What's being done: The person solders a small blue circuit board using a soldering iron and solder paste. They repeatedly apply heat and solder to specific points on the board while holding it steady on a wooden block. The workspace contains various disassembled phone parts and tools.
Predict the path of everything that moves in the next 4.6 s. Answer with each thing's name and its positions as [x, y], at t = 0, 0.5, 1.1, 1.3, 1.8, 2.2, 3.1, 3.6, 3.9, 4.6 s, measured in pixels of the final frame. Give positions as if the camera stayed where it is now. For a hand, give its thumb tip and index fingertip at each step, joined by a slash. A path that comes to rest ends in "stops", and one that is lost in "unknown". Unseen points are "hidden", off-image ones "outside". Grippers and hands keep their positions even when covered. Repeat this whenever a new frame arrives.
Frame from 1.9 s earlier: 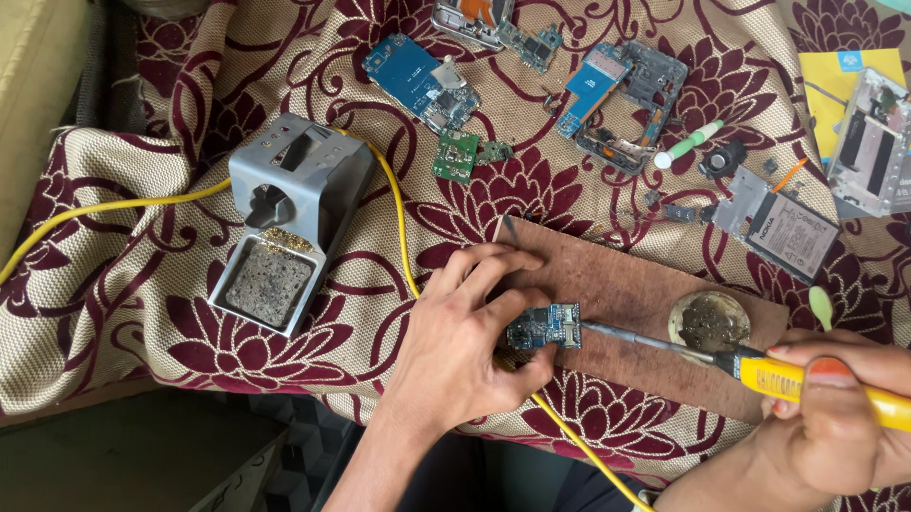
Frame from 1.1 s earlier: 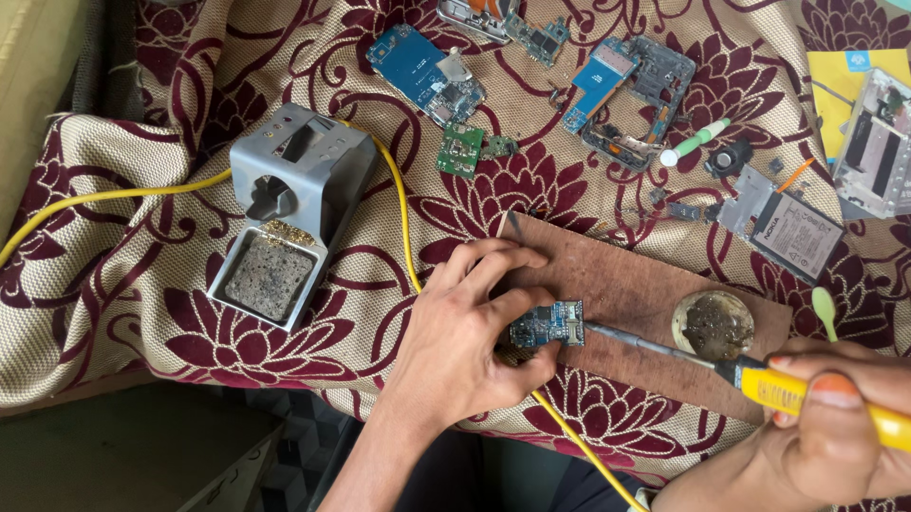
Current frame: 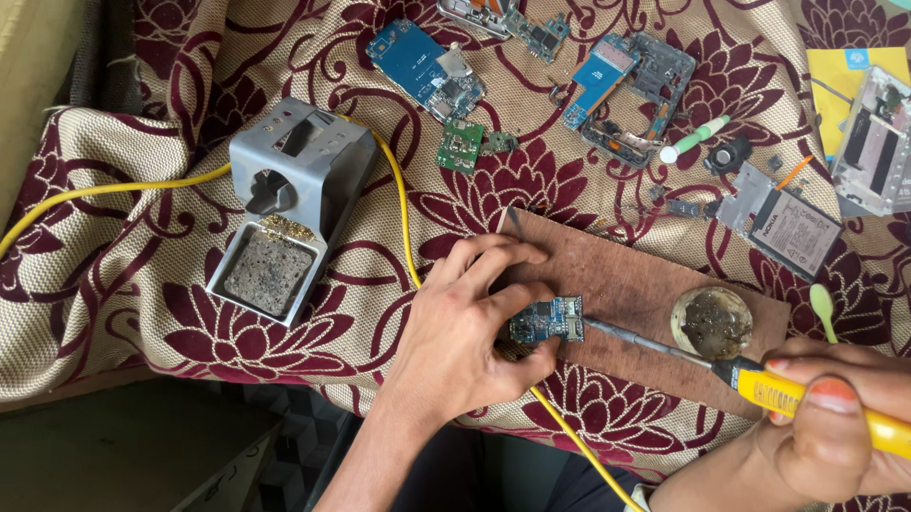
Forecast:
yellow-handled soldering iron: [752, 381] [753, 357] [754, 371] [761, 379] [763, 379] [765, 381] [765, 379] [766, 377] [764, 379] [771, 388]
right hand: [775, 363]/[797, 340] [785, 363]/[811, 357] [754, 415]/[786, 345] [781, 373]/[764, 381] [812, 394]/[799, 370] [824, 375]/[824, 365] [830, 365]/[820, 372] [835, 381]/[810, 378] [840, 387]/[806, 390] [806, 377]/[800, 379]

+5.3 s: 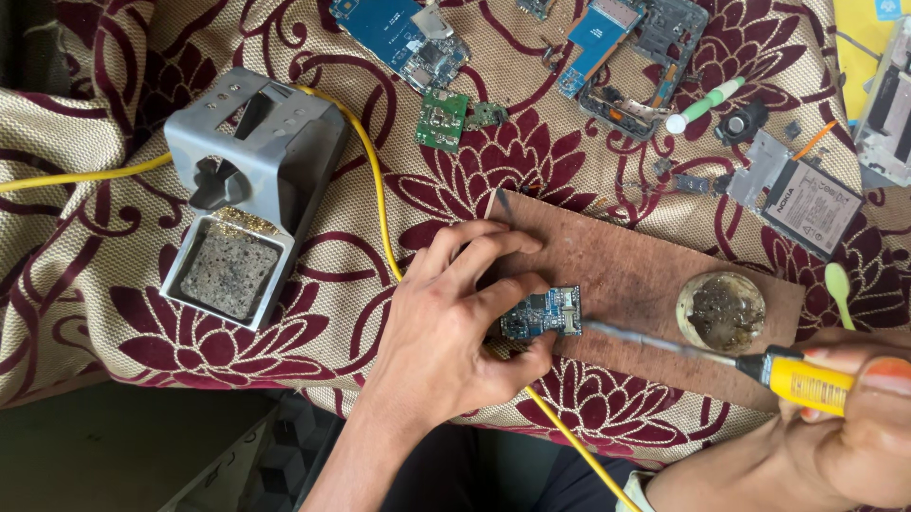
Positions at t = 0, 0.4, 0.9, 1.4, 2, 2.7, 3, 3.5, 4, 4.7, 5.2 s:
yellow-handled soldering iron: [777, 374] outside [910, 390] outside [785, 413] [816, 420] [819, 418] stops
right hand: [858, 374]/[823, 377] outside outside outside [875, 432]/[858, 402] [891, 440]/[886, 409] [891, 438]/[886, 409] [902, 438]/[893, 410] [907, 439]/[894, 412] stops

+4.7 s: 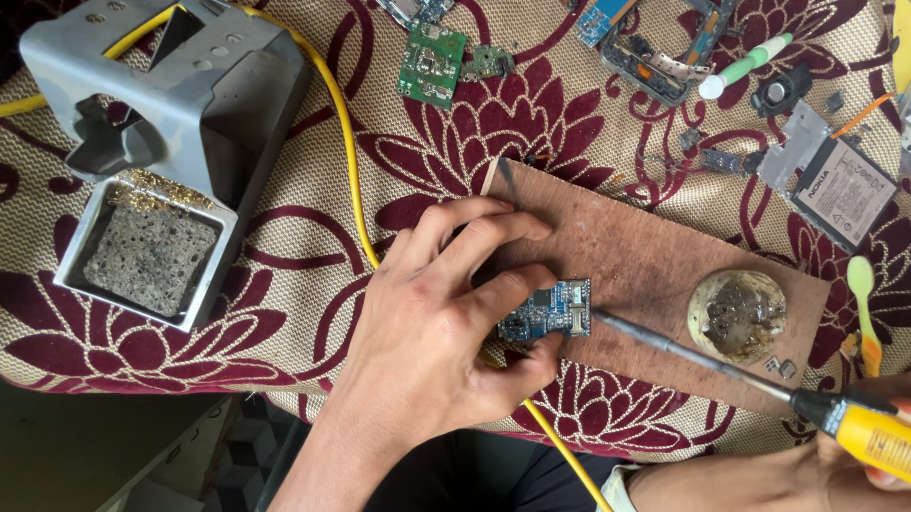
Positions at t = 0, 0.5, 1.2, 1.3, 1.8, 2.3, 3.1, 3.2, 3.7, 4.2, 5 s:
yellow-handled soldering iron: [817, 410] [813, 408] [810, 416] [810, 410] [810, 410] [808, 416] [815, 429] [812, 425] [815, 427] stops
right hand: [899, 431]/[883, 404] [900, 430]/[881, 405] [904, 432]/[880, 407] [905, 431]/[879, 408] [907, 433]/[878, 411] [910, 434]/[880, 412] [908, 438]/[873, 418] [909, 439]/[871, 417] outside/[872, 420] outside/[870, 422] outside/[870, 418]

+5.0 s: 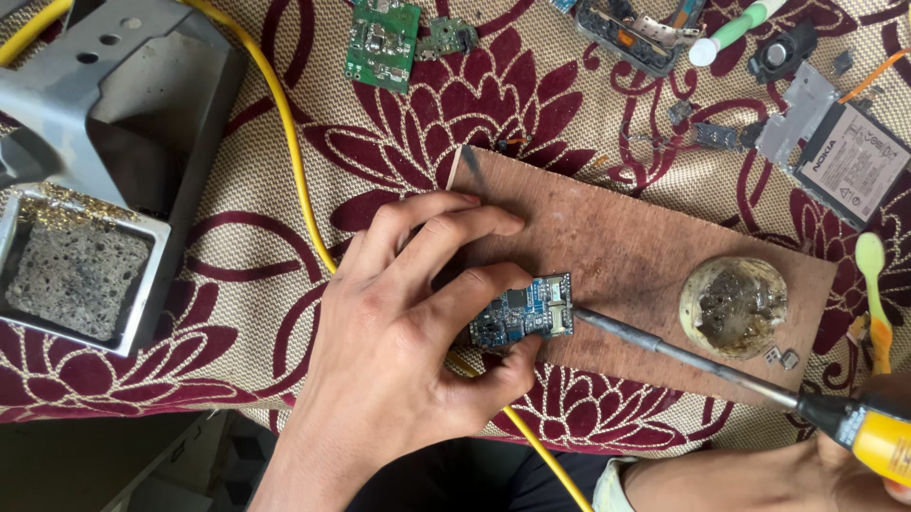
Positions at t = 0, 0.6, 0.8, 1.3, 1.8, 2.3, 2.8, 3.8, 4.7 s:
yellow-handled soldering iron: [823, 414] [814, 408] [814, 415] [823, 386] outside outside [868, 486] [790, 359] [801, 371]
small blue circuit board: [522, 311] [522, 309] [521, 311] [544, 336] [545, 338] [543, 325] [536, 326] [537, 317] [535, 315]
left hand: [523, 348]/[516, 285] [518, 345]/[516, 280] [517, 350]/[510, 284] [474, 306]/[474, 283] [533, 378]/[538, 295] [527, 364]/[534, 295] [521, 361]/[529, 294] [532, 359]/[530, 292] [529, 357]/[530, 289]
right hand: outside/[878, 403] outside/[868, 392] [909, 414]/[856, 394] [909, 437]/[858, 400] outside outside outside [866, 389]/[863, 395] [889, 395]/[880, 394]

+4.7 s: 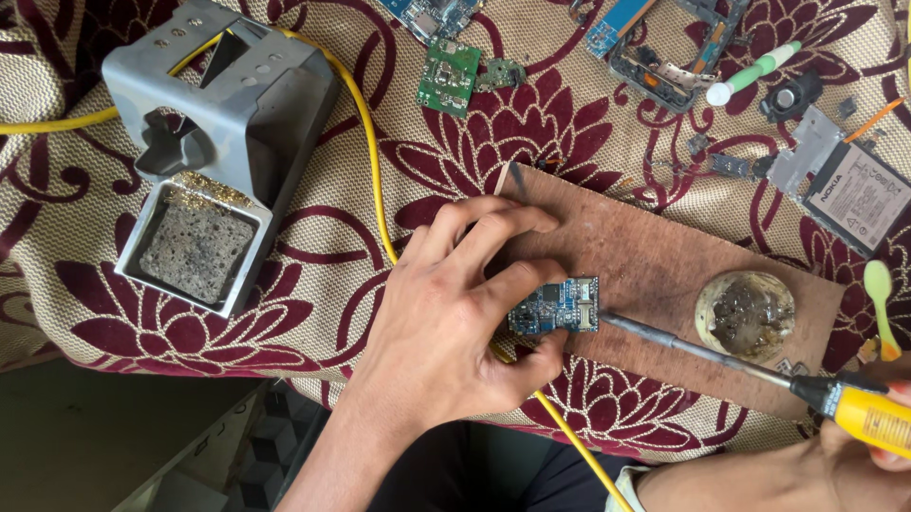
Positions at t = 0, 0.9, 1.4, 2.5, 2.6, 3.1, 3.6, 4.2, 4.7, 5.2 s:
yellow-handled soldering iron: [820, 395] [833, 394] [842, 392] [835, 422] [827, 418] [833, 422] [847, 423] [833, 410] [846, 417] [843, 404]
right hand: [910, 422]/[901, 421] [896, 429]/[908, 440] [902, 432]/[910, 444] outside/[892, 439] outside/[887, 433] [907, 444]/[878, 421] outside/[886, 425] outside/[894, 427] outside outside

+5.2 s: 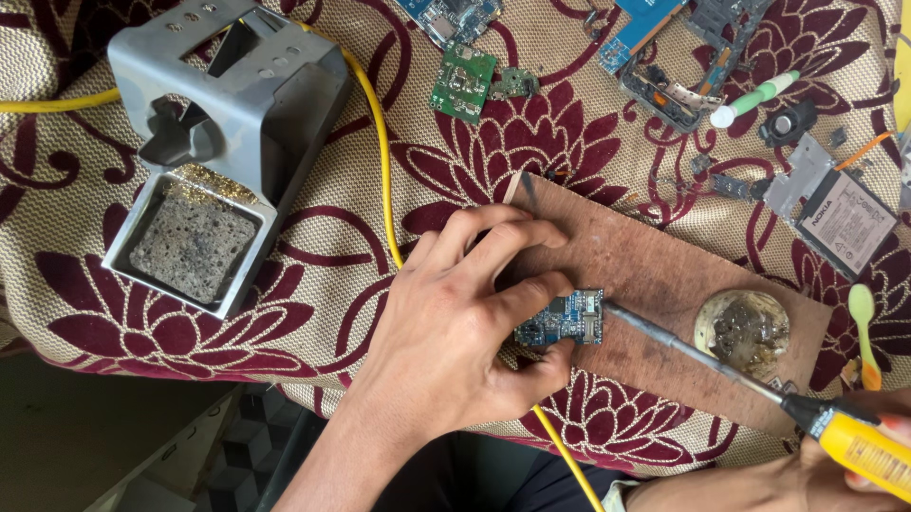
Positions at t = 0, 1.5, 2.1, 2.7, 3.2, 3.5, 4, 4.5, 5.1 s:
yellow-handled soldering iron: [809, 414] [827, 428] [826, 434] [808, 393] [823, 429] [823, 435] stops
right hand: [904, 474]/[869, 450] [867, 460]/[880, 483] [865, 462]/[878, 480] [864, 458]/[866, 467] [881, 465]/[875, 465] [888, 470]/[877, 463] [898, 475]/[879, 459] [910, 480]/[881, 455] outside/[881, 453]

